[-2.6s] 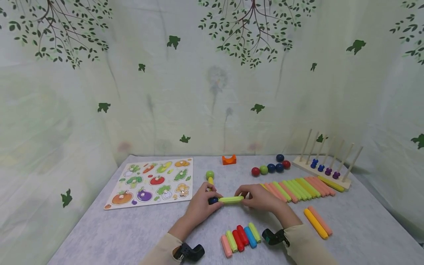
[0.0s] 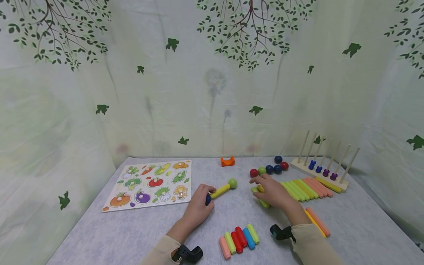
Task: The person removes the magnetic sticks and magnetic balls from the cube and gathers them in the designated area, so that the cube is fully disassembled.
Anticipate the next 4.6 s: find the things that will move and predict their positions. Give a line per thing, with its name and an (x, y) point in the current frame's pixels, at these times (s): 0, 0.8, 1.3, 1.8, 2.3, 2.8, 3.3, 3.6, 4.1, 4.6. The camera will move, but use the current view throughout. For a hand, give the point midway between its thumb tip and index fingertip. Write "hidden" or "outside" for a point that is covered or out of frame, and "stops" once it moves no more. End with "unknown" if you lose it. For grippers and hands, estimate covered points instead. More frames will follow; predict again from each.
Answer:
long yellow magnetic stick: (221, 191) (225, 200) (226, 201) (226, 200) (226, 201) (226, 200) (226, 199) (228, 202) (229, 195) (229, 195)
light green magnetic ball: (233, 183) (241, 202) (243, 200) (245, 189) (241, 179) (241, 173) stops
right hand: (245, 189) (232, 204) (234, 204) (236, 191) (233, 180) (233, 174) (228, 200) (231, 203) (232, 194) (227, 195)

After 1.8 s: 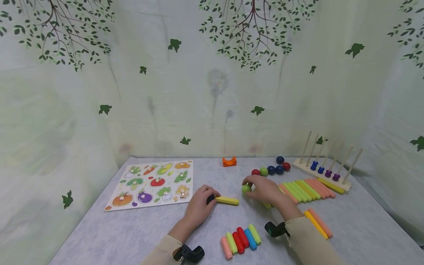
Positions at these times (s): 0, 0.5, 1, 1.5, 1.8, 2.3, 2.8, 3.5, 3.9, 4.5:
long yellow magnetic stick: (227, 200) (227, 201) (227, 200) (227, 199) (230, 202) (231, 195) (230, 196) (250, 201) (258, 200) hidden
light green magnetic ball: (246, 189) (243, 180) (243, 173) stops
right hand: (238, 191) (234, 180) (234, 174) (230, 201) (233, 204) (234, 194) (228, 195) (240, 193) (242, 195) unknown

